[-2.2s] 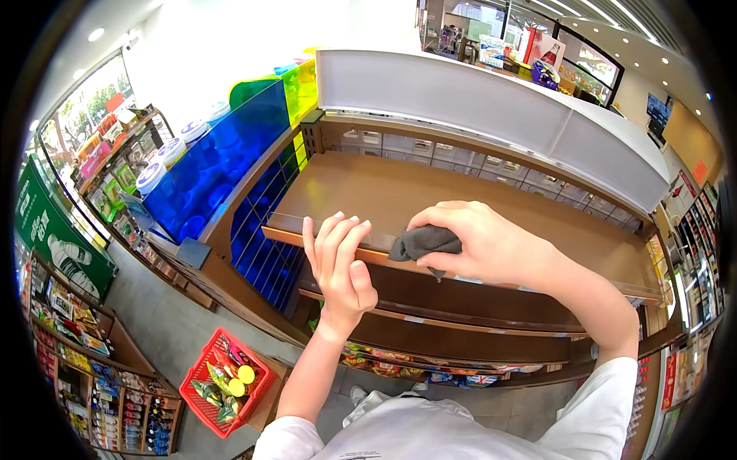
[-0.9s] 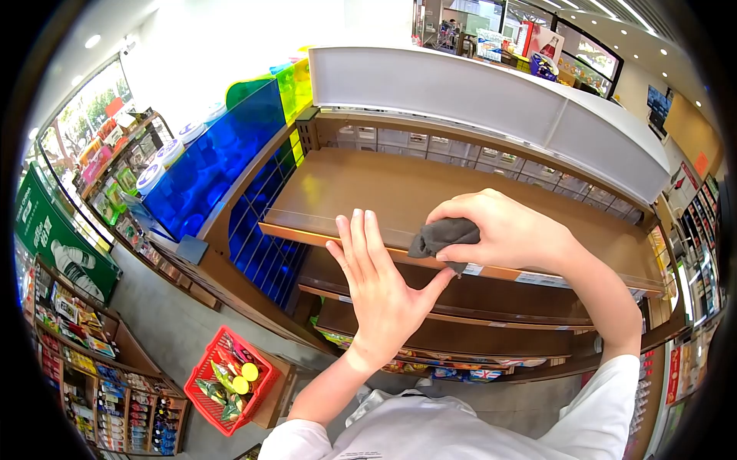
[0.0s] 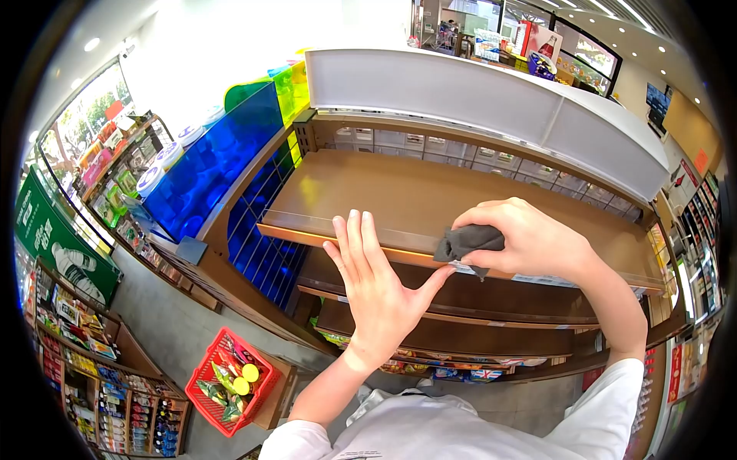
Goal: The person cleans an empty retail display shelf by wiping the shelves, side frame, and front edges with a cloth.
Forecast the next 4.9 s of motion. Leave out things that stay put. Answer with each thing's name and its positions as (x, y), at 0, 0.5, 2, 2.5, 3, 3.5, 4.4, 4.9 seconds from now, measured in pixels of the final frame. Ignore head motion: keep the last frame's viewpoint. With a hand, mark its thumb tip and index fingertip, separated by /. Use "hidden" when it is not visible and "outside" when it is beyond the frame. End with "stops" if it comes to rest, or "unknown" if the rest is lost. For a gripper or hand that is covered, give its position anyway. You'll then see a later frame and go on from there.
dark gray cleaning cloth: (469, 244) (486, 246) (505, 248) (495, 245) (515, 248) (531, 248) (558, 255) (563, 257)
right hand: (469, 259)/(459, 231) (487, 261)/(476, 237) (502, 263)/(497, 239) (498, 261)/(486, 241) (523, 263)/(506, 241) (537, 266)/(521, 242) (562, 274)/(546, 250) (571, 275)/(554, 251)

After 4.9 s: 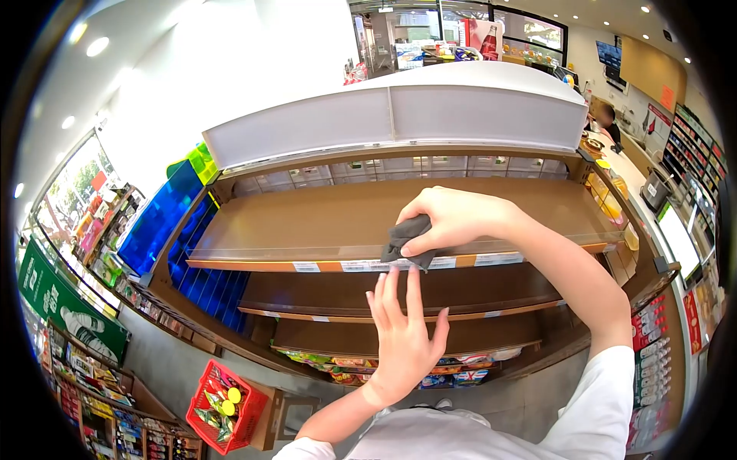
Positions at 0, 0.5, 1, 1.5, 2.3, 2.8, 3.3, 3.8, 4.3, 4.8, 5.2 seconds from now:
dark gray cleaning cloth: (408, 239) (411, 239) (435, 237) (450, 237) (466, 237) (469, 244) (488, 238) (501, 234) (520, 232) stops
left hand: (441, 312)/(414, 269) (440, 310)/(415, 269) (440, 309)/(414, 267) (449, 311)/(448, 267) (490, 311)/(482, 267) (491, 310)/(477, 270) (499, 303)/(479, 266) (503, 306)/(496, 262) (508, 306)/(507, 262) (531, 300)/(510, 263) (527, 298)/(510, 262)
right hand: (411, 256)/(405, 236) (415, 255)/(408, 234) (434, 253)/(429, 233) (451, 253)/(446, 234) (468, 253)/(462, 235) (474, 254)/(469, 236) (498, 244)/(488, 226) (505, 245)/(497, 227) (512, 246)/(511, 231) (510, 241)/(507, 228) (517, 240)/(513, 228)

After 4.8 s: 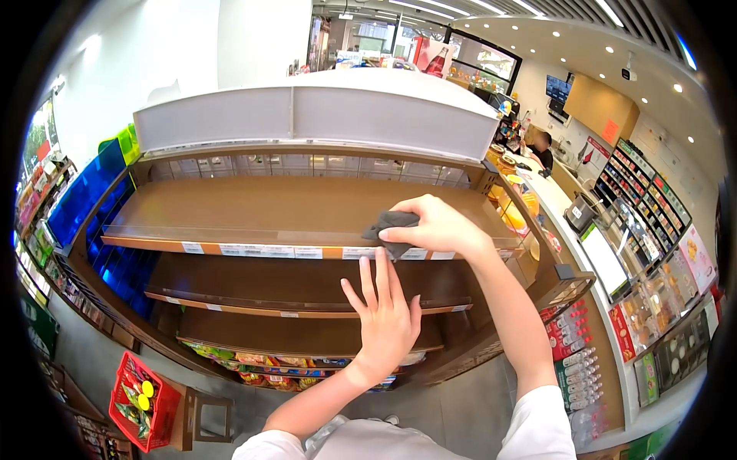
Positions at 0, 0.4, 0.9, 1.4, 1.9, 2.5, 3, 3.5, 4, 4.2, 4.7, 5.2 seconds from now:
dark gray cleaning cloth: (393, 230) (397, 229) (421, 230) (439, 231) (446, 232) (457, 234) (464, 232) (469, 233) (475, 231) (481, 231) (493, 231) (495, 232)
left hand: (414, 300)/(385, 259) (410, 298)/(386, 258) (411, 299)/(408, 255) (431, 298)/(417, 256) (438, 300)/(439, 256) unknown
right hand: (384, 237)/(387, 226) (393, 237)/(394, 227) (420, 240)/(420, 224) (437, 240)/(437, 226) (447, 242)/(445, 224) (459, 243)/(458, 224) (463, 238)/(468, 211) (475, 295)/(509, 260) (463, 292)/(495, 258) (463, 293)/(495, 258) (477, 287)/(509, 255) (467, 283)/(506, 251)

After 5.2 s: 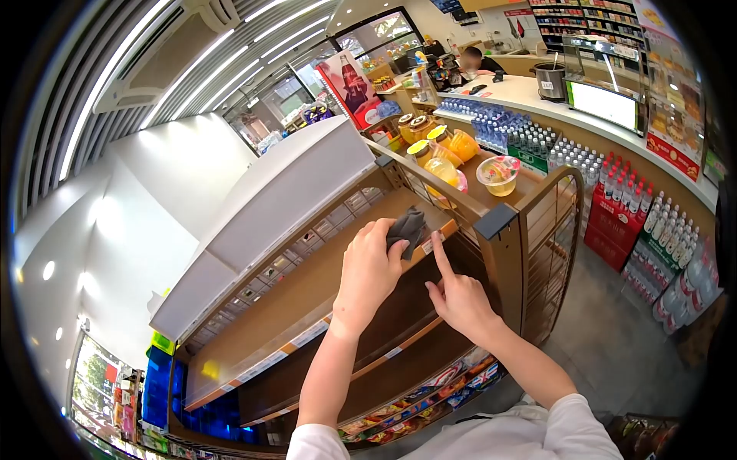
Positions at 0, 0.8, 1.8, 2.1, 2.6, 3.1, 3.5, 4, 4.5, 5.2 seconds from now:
dark gray cleaning cloth: (405, 231) (425, 219) (427, 214) (366, 209) (426, 289) (451, 252) (449, 236) (445, 240) (434, 252) (409, 271)
left hand: (401, 241)/(394, 226) (418, 230)/(412, 213) (428, 218)/(415, 205) (355, 210)/(338, 195) (423, 295)/(419, 279) (452, 292)/(443, 260) (465, 285)/(448, 248) (463, 287)/(445, 251) (448, 298)/(428, 265) (425, 317)/(403, 286)
right hand: (430, 287)/(440, 233) (433, 291)/(440, 238) (438, 288)/(441, 236) (437, 288)/(442, 234) (418, 320)/(439, 269) (429, 283)/(465, 233) (421, 282)/(453, 226) (417, 291)/(447, 234) (409, 301)/(439, 245) (391, 323)/(414, 264)

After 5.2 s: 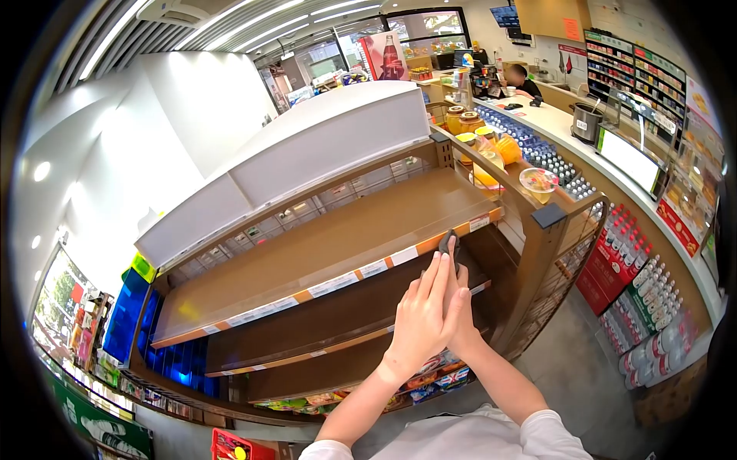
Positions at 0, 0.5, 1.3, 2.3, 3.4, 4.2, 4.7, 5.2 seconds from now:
dark gray cleaning cloth: (448, 245) (430, 256) (425, 259) (407, 267) (388, 277) (385, 278) (384, 279) (380, 281)
left hand: (461, 291)/(446, 256) (446, 302)/(425, 266) (443, 302)/(417, 268) (425, 308)/(396, 276) (409, 314)/(379, 285) (406, 314)/(376, 285) (403, 314)/(373, 287) (397, 316)/(368, 289)
right hand: (418, 291)/(455, 239) (408, 302)/(438, 249) (398, 308)/(423, 254) (387, 313)/(407, 258) (381, 314)/(389, 265) (381, 315)/(386, 266) (381, 316)/(383, 267) (378, 317)/(376, 271)

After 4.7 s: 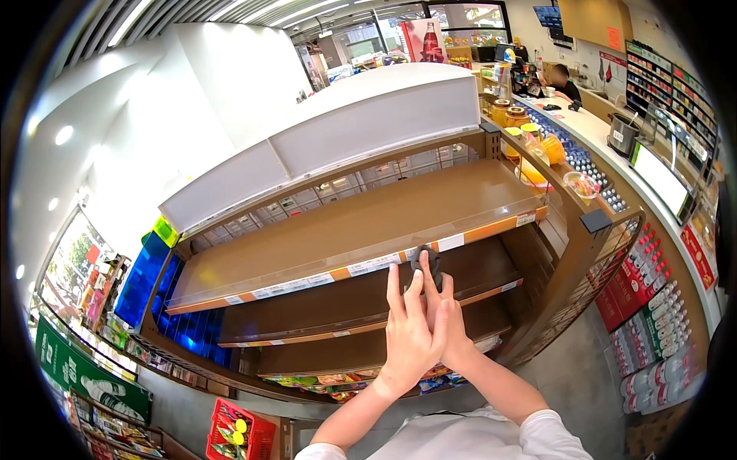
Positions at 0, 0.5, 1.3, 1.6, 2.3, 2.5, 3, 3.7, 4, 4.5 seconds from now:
dark gray cleaning cloth: (425, 264) (420, 266) (406, 271) (400, 273) (388, 276) (384, 278) (372, 280) (368, 288) (352, 291) (343, 300)
left hand: (442, 303)/(415, 271) (436, 304)/(409, 273) (423, 306)/(393, 280) (416, 308)/(387, 282) (400, 310)/(373, 286) (397, 310)/(369, 288) (383, 312)/(356, 290) (366, 321)/(343, 296) (357, 321)/(336, 297) (348, 322)/(325, 297)
right hand: (416, 302)/(425, 252) (413, 303)/(418, 255) (402, 308)/(403, 260) (397, 311)/(396, 263) (383, 313)/(385, 267) (380, 315)/(382, 267) (367, 316)/(369, 270) (354, 324)/(364, 278) (345, 321)/(347, 279) (340, 325)/(331, 287)

